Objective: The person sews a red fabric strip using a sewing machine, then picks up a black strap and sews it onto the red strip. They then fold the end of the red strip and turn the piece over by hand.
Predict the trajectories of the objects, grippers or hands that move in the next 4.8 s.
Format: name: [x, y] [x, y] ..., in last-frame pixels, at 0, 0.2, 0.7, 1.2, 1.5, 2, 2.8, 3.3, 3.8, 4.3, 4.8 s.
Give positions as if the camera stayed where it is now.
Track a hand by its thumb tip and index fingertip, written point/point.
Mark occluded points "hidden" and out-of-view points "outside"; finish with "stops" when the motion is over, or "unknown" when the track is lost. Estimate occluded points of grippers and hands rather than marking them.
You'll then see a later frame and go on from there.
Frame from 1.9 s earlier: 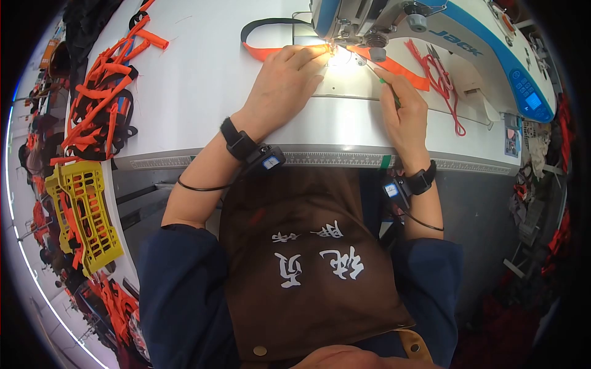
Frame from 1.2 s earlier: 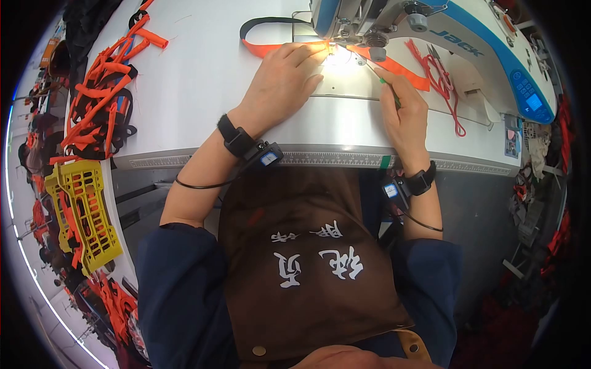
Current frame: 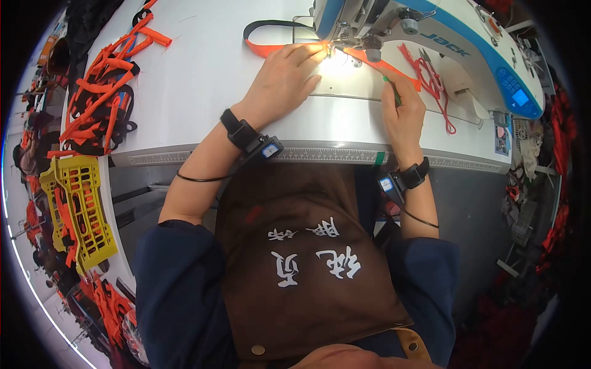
orange and black strap: [260, 24] [258, 23] [252, 36] [253, 31] [254, 29] [255, 28] [256, 29] [257, 29] [279, 69] [305, 157] [301, 156]
green-handled awl: [386, 79] [410, 83] [420, 81] [430, 88] stops
left hand: [316, 77]/[324, 52] [311, 73]/[318, 49] [302, 71]/[304, 46] [322, 83]/[321, 47] [323, 84]/[316, 53] [324, 84]/[317, 52] unknown
right hand: [388, 84]/[383, 70] [407, 82]/[407, 70] [419, 81]/[421, 68] [338, 82]/[340, 57] stops

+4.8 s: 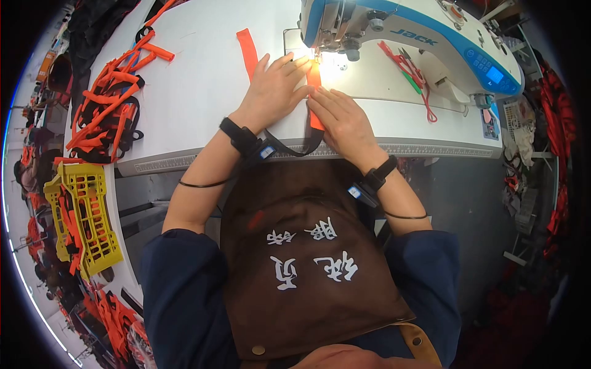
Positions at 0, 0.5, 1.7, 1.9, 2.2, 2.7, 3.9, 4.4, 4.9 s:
orange and black strap: [297, 153] [298, 153] [295, 145] [294, 141] [298, 140] [297, 130] [298, 126] [298, 122] [295, 121]
left hand: [308, 88]/[307, 65] [308, 90]/[306, 64] [308, 91]/[309, 65] [308, 88]/[308, 63] [308, 79]/[307, 54] [307, 67]/[303, 48] [308, 68]/[303, 52] [307, 85]/[309, 69] [303, 83]/[309, 65]
right hand: [324, 120]/[312, 100] [323, 126]/[312, 108] [321, 122]/[313, 106] [320, 119]/[313, 103] [319, 114]/[312, 99] [319, 102]/[310, 87] [321, 101]/[311, 80] stops

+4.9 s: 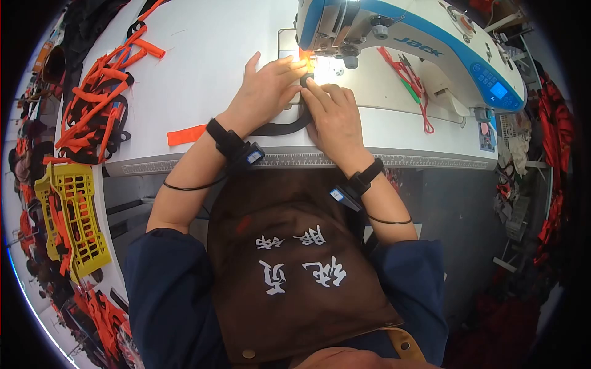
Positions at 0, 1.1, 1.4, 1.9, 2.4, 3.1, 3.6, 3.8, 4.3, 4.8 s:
orange and black strap: [286, 128] [283, 126] [283, 127] [288, 128] [294, 142] [257, 241] [313, 262] [303, 216] [292, 173] [54, 227]
left hand: [296, 87]/[304, 69] [297, 82]/[304, 60] [298, 82]/[306, 59] [297, 83]/[304, 61] [284, 89]/[281, 76] [175, 152]/[220, 124] [200, 193]/[194, 137] [290, 258]/[304, 212] [238, 222]/[269, 215] [48, 233]/[49, 234]
right hand: [315, 113]/[307, 89] [311, 111]/[306, 84] [312, 111]/[306, 84] [313, 116]/[304, 85] [317, 117]/[300, 90] [301, 256]/[279, 248] [299, 243]/[284, 238] [300, 204]/[286, 184] [324, 139]/[313, 124] [287, 116]/[282, 86]

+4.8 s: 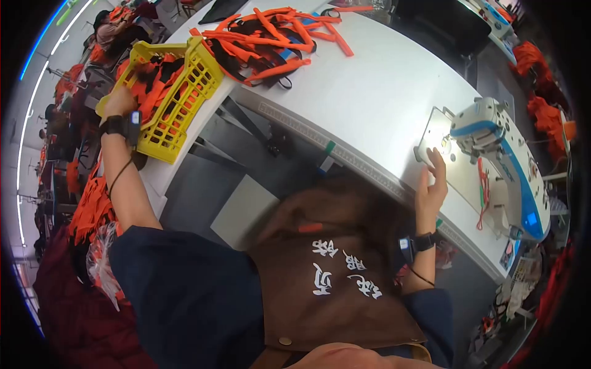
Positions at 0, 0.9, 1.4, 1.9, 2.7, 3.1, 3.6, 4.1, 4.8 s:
orange and black strap: hidden [406, 97] [323, 133] [341, 218] [382, 229] [403, 208] [398, 177] [442, 195] [426, 216]
left hand: [129, 86]/[127, 89] [400, 54]/[412, 57] [341, 129]/[342, 123] [334, 215]/[332, 209] [401, 159]/[418, 154] [407, 168]/[416, 172] [365, 112]/[372, 108] [415, 206]/[417, 196] [416, 193]/[424, 196]
right hand: [426, 167]/[435, 148] [393, 151]/[407, 121] [391, 232]/[396, 222] [403, 254]/[406, 255] [370, 246]/[374, 216] [400, 219]/[384, 213] [418, 222]/[406, 217] [441, 206]/[440, 199] [399, 226]/[413, 216]

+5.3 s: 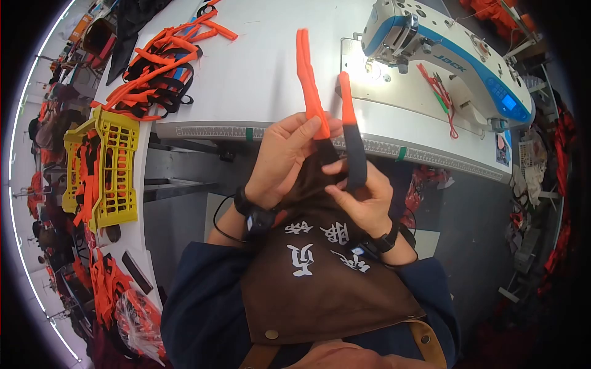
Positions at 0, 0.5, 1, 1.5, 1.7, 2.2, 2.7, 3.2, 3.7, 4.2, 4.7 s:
orange and black strap: [351, 171] [327, 185] [345, 164] [340, 170] [339, 168] [339, 167] [338, 170] [330, 168] [332, 157] [338, 153] [339, 173]
left hand: [312, 117]/[326, 114] [298, 89]/[296, 80] [345, 154]/[341, 137] [335, 165]/[335, 156] [331, 164]/[333, 156] [329, 166]/[337, 159] [329, 167]/[333, 165] [328, 172]/[328, 173] [328, 162]/[328, 161] [334, 154]/[331, 149] [332, 155]/[332, 148]
right hand: [327, 190]/[331, 175] [335, 207]/[333, 200] [355, 161]/[351, 154] [347, 158]/[348, 155] [342, 159]/[340, 160] [344, 158]/[337, 160] [342, 164]/[336, 167] [331, 169]/[330, 169] [334, 165]/[342, 162] [339, 158]/[346, 156] [342, 156]/[350, 154]

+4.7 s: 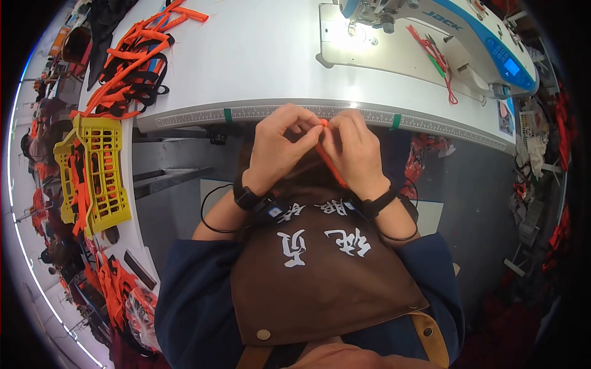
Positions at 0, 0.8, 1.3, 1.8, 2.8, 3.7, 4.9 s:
orange and black strap: [324, 148] [325, 148] [318, 141] [309, 136] [308, 129] [303, 133] [322, 147]
left hand: [315, 128]/[314, 120] [320, 136]/[317, 130] [309, 137]/[306, 132] [302, 132]/[298, 127] [308, 137]/[298, 130] [306, 139]/[298, 133] [309, 150]/[307, 137]
right hand: [326, 128]/[334, 126] [330, 127]/[326, 131] [320, 129]/[312, 125] [313, 141]/[309, 124] [312, 133]/[311, 120] [313, 133]/[307, 115] [323, 135]/[310, 132]

